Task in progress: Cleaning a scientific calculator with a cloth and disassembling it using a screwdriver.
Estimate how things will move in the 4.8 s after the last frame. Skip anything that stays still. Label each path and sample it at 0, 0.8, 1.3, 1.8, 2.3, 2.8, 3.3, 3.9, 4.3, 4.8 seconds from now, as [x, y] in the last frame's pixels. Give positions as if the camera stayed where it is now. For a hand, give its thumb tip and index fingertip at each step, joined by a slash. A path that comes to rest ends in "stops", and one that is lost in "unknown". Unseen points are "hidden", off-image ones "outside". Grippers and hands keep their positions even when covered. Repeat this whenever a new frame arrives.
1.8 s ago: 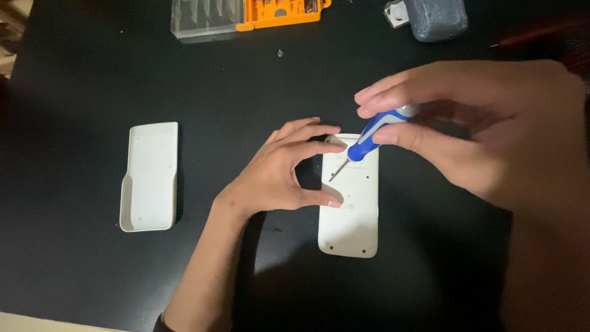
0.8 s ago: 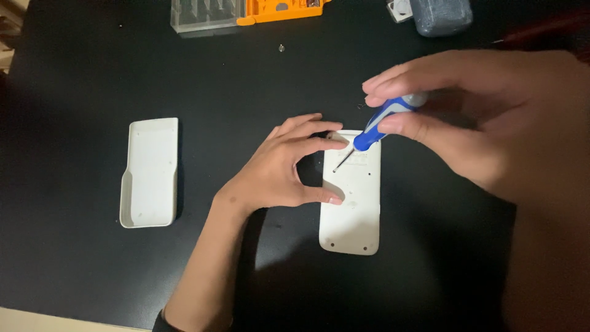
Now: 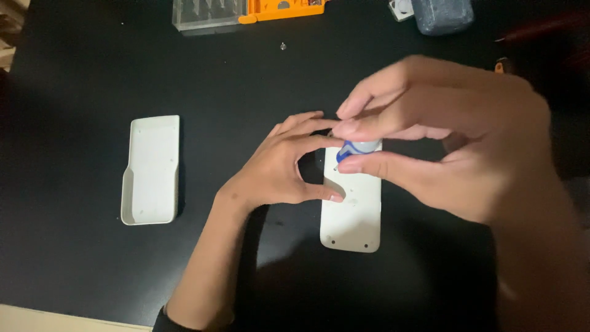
blue and grey screwdriver: [350, 150] [341, 146] [339, 150] [341, 133] [343, 141] [343, 142] [344, 142] [340, 134] [339, 135] [358, 126]
left hand: [340, 199]/[350, 147] [341, 198]/[350, 133] [348, 162]/[347, 125] [344, 166]/[345, 125] [345, 163]/[345, 137] [343, 164]/[341, 140] [347, 168]/[351, 144] [347, 160]/[350, 146] [347, 159]/[350, 143] [336, 178]/[347, 144]
right hand: [336, 149]/[346, 129] [344, 142]/[326, 121] [327, 158]/[318, 123] [329, 151]/[342, 146] [351, 134]/[334, 124] [347, 134]/[329, 130] [335, 126]/[333, 117] [345, 126]/[331, 111] [335, 138]/[327, 109] [342, 124]/[358, 92]

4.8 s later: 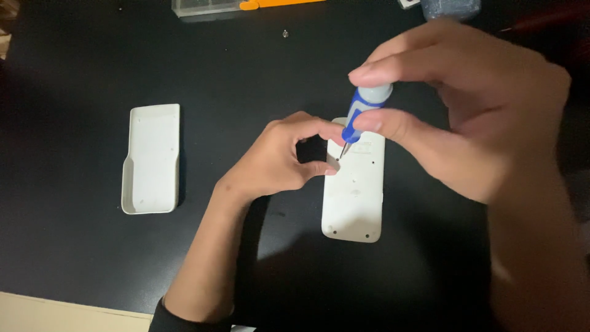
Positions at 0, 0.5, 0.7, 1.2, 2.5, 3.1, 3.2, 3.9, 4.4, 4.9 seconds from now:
blue and grey screwdriver: [360, 116] [409, 102] [413, 121] [407, 127] [458, 103] [464, 108] [454, 137] [460, 218] [427, 255] [399, 262]
left hand: [337, 171]/[348, 136] [338, 165]/[349, 148] [332, 159]/[344, 146] [327, 147]/[338, 152] [362, 107]/[368, 79] [362, 95]/[373, 97] [358, 95]/[367, 92] [350, 267]/[373, 200] [353, 249]/[369, 200] [352, 249]/[367, 201]
right hand: [344, 115]/[361, 82] [410, 58]/[412, 23] [411, 77]/[397, 58] [402, 90]/[390, 74] [467, 59]/[457, 34] [483, 58]/[474, 24] [482, 95]/[476, 53] [514, 210]/[541, 189] [460, 275]/[488, 296] [455, 261]/[428, 279]

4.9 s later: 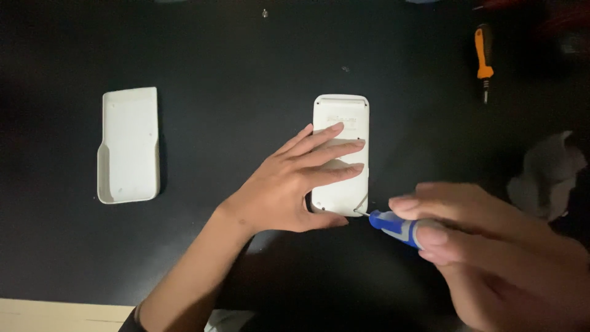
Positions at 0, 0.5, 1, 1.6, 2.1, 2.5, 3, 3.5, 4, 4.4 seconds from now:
blue and grey screwdriver: [394, 226] [410, 216] [411, 224] [411, 216] [407, 214] [406, 218] [410, 213] [414, 201] [414, 215] [415, 207]
right hand: [447, 221]/[422, 238] [427, 249]/[450, 223] [443, 266]/[463, 244] [451, 237]/[451, 249] [469, 234]/[452, 212] [466, 241]/[442, 220] [442, 239]/[456, 225] [469, 215]/[455, 185] [436, 250]/[465, 210] [445, 236]/[473, 201]

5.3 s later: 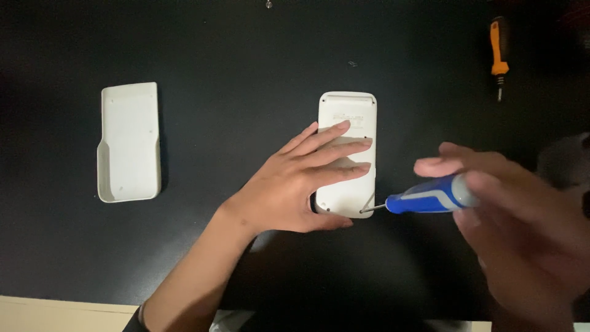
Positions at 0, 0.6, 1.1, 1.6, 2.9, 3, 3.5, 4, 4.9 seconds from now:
blue and grey screwdriver: [419, 198] [435, 196] [465, 187] [490, 176] [470, 177] [468, 174] [466, 174] [463, 174] [435, 191]
tiny screw: [361, 212] [361, 212] [370, 206] [365, 197] hidden hidden hidden hidden hidden
left hand: [349, 226]/[364, 176] [349, 226]/[366, 175] [349, 224]/[365, 175] [361, 211]/[361, 194] [342, 82]/[341, 83] [343, 65]/[342, 65] [348, 66]/[350, 61] [349, 68]/[353, 61] [327, 231]/[340, 157]
right hand: [463, 213]/[465, 178] [458, 207]/[495, 179] [508, 194]/[553, 163] [548, 159]/[573, 130] [521, 174]/[554, 156] [493, 178]/[548, 152] [502, 174]/[539, 151] [515, 168]/[537, 147] [485, 182]/[523, 162]

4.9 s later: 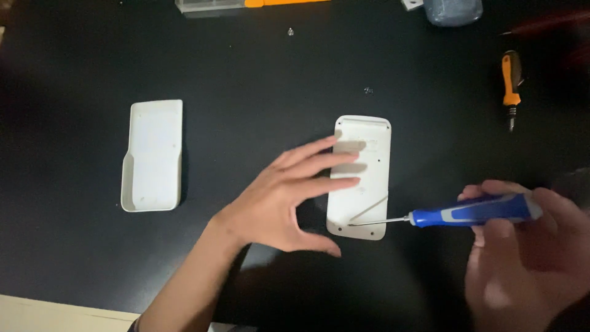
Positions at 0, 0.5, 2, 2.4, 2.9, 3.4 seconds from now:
blue and grey screwdriver: [447, 216] [429, 228] [384, 242] [384, 235] [375, 229] [372, 233]
left hand: [339, 251]/[355, 180] [340, 243]/[355, 200] stops
right hand: [496, 210]/[534, 193] [468, 233]/[503, 208] [383, 269]/[405, 237] [401, 255]/[409, 246] [417, 244]/[394, 228] [411, 259]/[383, 225]

